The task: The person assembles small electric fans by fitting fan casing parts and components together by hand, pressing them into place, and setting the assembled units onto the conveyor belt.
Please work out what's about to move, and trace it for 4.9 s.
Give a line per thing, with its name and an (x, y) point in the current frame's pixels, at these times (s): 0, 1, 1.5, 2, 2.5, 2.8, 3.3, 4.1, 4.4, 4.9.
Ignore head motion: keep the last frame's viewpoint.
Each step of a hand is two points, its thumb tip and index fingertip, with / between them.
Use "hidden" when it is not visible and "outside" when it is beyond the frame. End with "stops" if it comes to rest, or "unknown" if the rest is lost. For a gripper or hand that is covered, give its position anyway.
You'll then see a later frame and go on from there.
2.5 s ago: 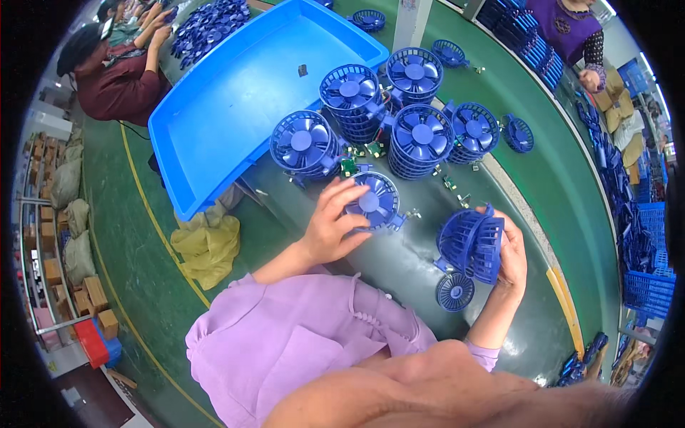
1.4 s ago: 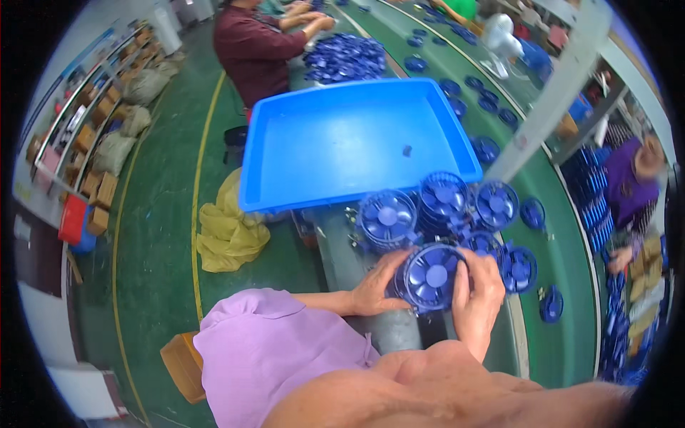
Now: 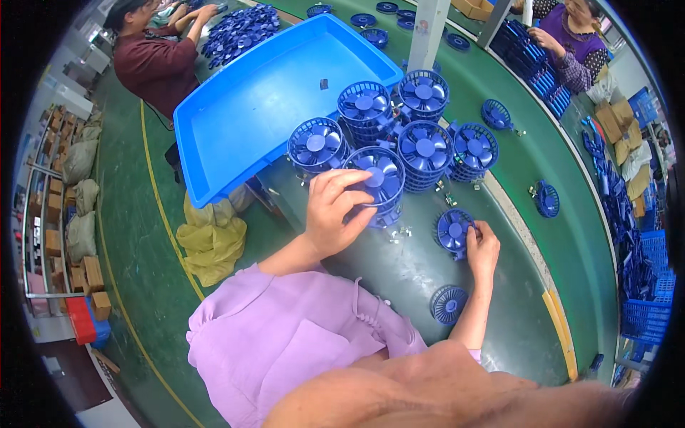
stack of blue fan casings: (374, 179) (382, 202) (368, 183) (374, 188) (371, 187) (377, 192) stops
blue fan casing with blades: (496, 113) (496, 113) (496, 113) (496, 113) (496, 113) (496, 113) (496, 113) (552, 181) (554, 185) (525, 195)
left hand: (369, 210)/(364, 200) (357, 226)/(338, 185) (362, 218)/(334, 175) (363, 221)/(342, 178) (352, 220)/(336, 182) (343, 220)/(332, 190) (410, 269)/(422, 258) (477, 291)/(483, 291) (479, 294)/(482, 297) (461, 304)/(472, 305)
right hand: (470, 229)/(472, 225) (385, 228)/(409, 177) (398, 197)/(403, 165) (406, 205)/(407, 184) (408, 198)/(403, 184) (437, 209)/(432, 192) (553, 237)/(564, 230) (544, 177)/(559, 168) (540, 183)/(558, 171) (510, 208)/(533, 184)

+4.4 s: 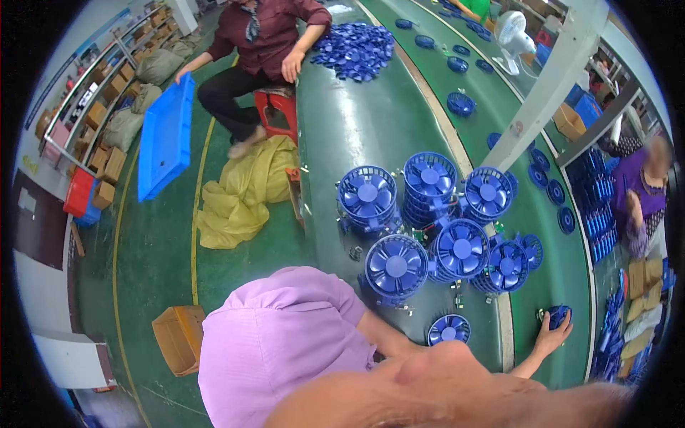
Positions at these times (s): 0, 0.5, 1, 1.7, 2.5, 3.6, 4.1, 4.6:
blue fan casing with blades: (558, 318) (525, 319) (471, 300) (471, 300) (471, 300) hidden hidden hidden
blue fan casing with blades: (528, 251) (528, 251) (528, 251) (538, 238) (502, 256) stops
blue fan casing with blades: (508, 184) (508, 184) (508, 184) (508, 184) (535, 232) (484, 309) stops
round blue fan grille: hidden hidden hidden hidden hidden (562, 237) (545, 291) (523, 330)
round blue fan grille: hidden hidden hidden hidden hidden (544, 226) (533, 271) (497, 320)
left hand: (438, 390)/(440, 393) (418, 390)/(427, 396) (410, 397)/(414, 399) (426, 395)/(430, 390) (412, 396)/(416, 395) (398, 397)/(408, 400) (405, 394)/(414, 394) (412, 396)/(419, 397)
right hand: (546, 308)/(568, 303) (507, 323)/(539, 309) (503, 299)/(519, 284) (530, 247)/(549, 231) (522, 246)/(543, 232) (559, 239)/(578, 234) (528, 284)/(541, 272) (542, 243)/(554, 233)

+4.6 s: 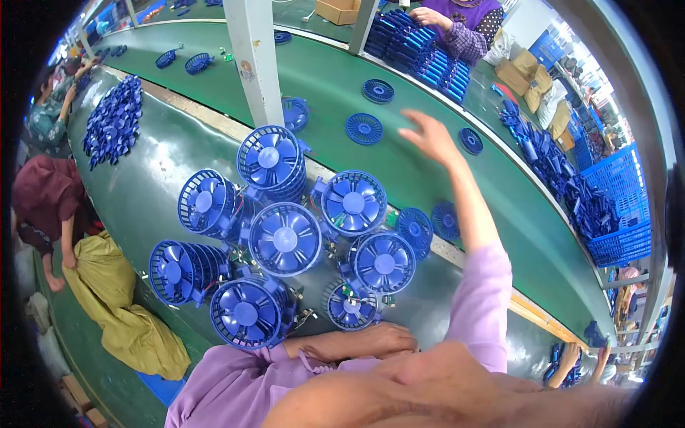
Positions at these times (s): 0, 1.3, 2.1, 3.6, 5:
blue fan casing with blades: (293, 113) (293, 113) (293, 113) (479, 278) (442, 202)
right hand: (397, 136)/(403, 116) (477, 163)/(487, 157) (461, 241)/(470, 229) (478, 261)/(485, 254) (438, 199)/(447, 175)

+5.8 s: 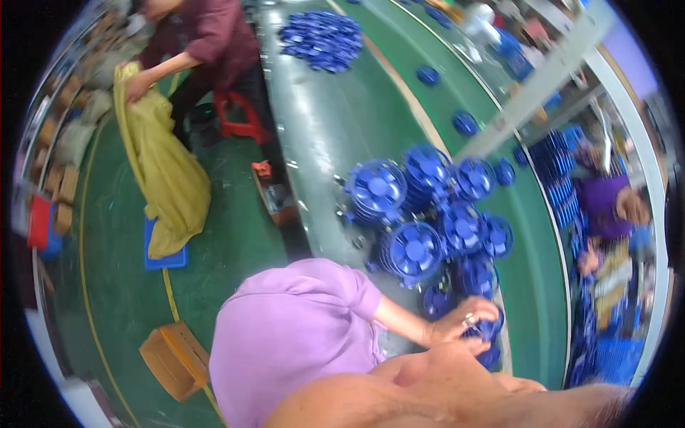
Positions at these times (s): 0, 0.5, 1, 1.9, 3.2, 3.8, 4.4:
blue fan casing with blades: (474, 276) (474, 276) (484, 272) (513, 286) (499, 307) (500, 305) (496, 312)
blue fan casing with blades: (485, 323) (501, 332) (575, 375) stops
round blue fan grille: hidden (493, 309) (490, 309) (526, 333) (500, 309) (500, 308) (498, 314)
left hand: (480, 341)/(493, 316) (465, 354)/(492, 326) (479, 299)/(498, 302) (517, 267)/(525, 259) (499, 319)/(513, 292) (500, 305)/(511, 284) (493, 322)/(507, 297)
right hand: (481, 344)/(484, 319) (504, 337)/(505, 319) (488, 311)/(505, 305) (525, 339)/(528, 331) (504, 320)/(502, 295) (498, 330)/(510, 299) (504, 327)/(503, 297)

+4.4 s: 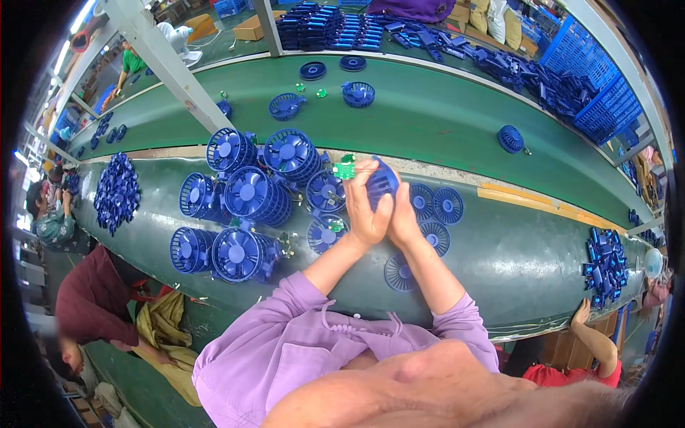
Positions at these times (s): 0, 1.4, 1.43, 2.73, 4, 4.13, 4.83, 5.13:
blue fan casing with blades: (379, 185) (501, 162) stops
blue fan casing with blades: (359, 94) (359, 94) (359, 94) (359, 94) (359, 94) (359, 94) (449, 171) (349, 194)
round blue fan grille: (386, 182) (502, 160) stops
round blue fan grille: (352, 63) (352, 63) (352, 63) (395, 76) (466, 136) (483, 145) (454, 168) (347, 194)
left hand: (385, 196)/(368, 165) (377, 190)/(377, 164) (378, 191)/(379, 166) (397, 198)/(395, 195) (386, 198)/(387, 192) (384, 198)/(386, 191) (395, 196)/(394, 180) (385, 174)/(382, 154)
right hand: (403, 184)/(377, 163) (425, 171)/(432, 155) (422, 173)/(428, 158) (415, 81)/(415, 79) (467, 144)/(473, 138) (484, 150)/(486, 147) (452, 176)/(470, 153) (400, 188)/(410, 152)

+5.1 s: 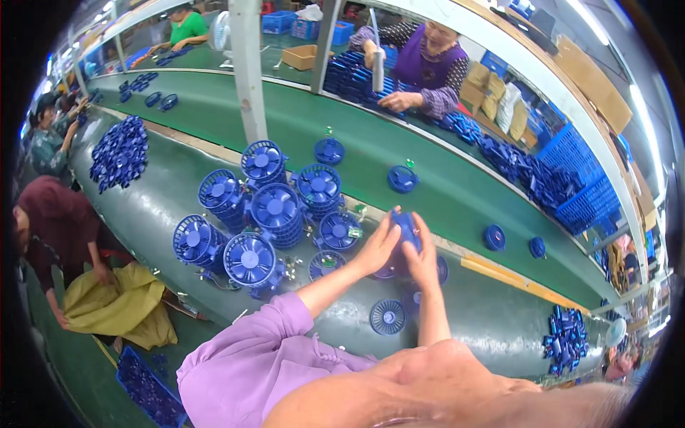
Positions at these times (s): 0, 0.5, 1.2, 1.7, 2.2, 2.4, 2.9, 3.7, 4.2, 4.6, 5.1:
blue fan casing with blades: (405, 230) (392, 248) (458, 223) (473, 223) (473, 223) (473, 223) (473, 223) (473, 223) (473, 223) hidden hidden
blue fan casing with blades: (402, 179) (402, 179) (402, 179) (402, 179) (428, 184) (434, 188) (381, 215) (405, 208) (436, 227) stops
round blue fan grille: (409, 229) (400, 246) (460, 222) (474, 222) (474, 222) (474, 222) (474, 222) (474, 222) (474, 222) hidden hidden
round blue fan grille: (412, 239) (412, 239) (412, 239) (438, 201) (432, 189) (437, 192) (385, 225) (408, 208) (434, 226) stops
round blue fan grille: (439, 270) (439, 270) (439, 270) (439, 270) (439, 270) (439, 270) (439, 270) (439, 270) (439, 246) (439, 228) (438, 206)
left hand: (395, 229)/(395, 212) (405, 244)/(403, 218) (398, 246)/(400, 221) (399, 251)/(404, 237) (400, 253)/(406, 242) (402, 251)/(408, 240) (367, 203)/(388, 208) (393, 226)/(386, 202) (408, 246)/(410, 234) stops
right hand: (403, 245)/(418, 217) (416, 240)/(393, 224) (447, 231)/(466, 218) (431, 205)/(433, 205) (427, 192)/(441, 184) (423, 197)/(443, 187) (375, 244)/(391, 208) (407, 216)/(416, 196) (418, 267)/(427, 238) (419, 261)/(424, 239) (431, 199)/(436, 190)

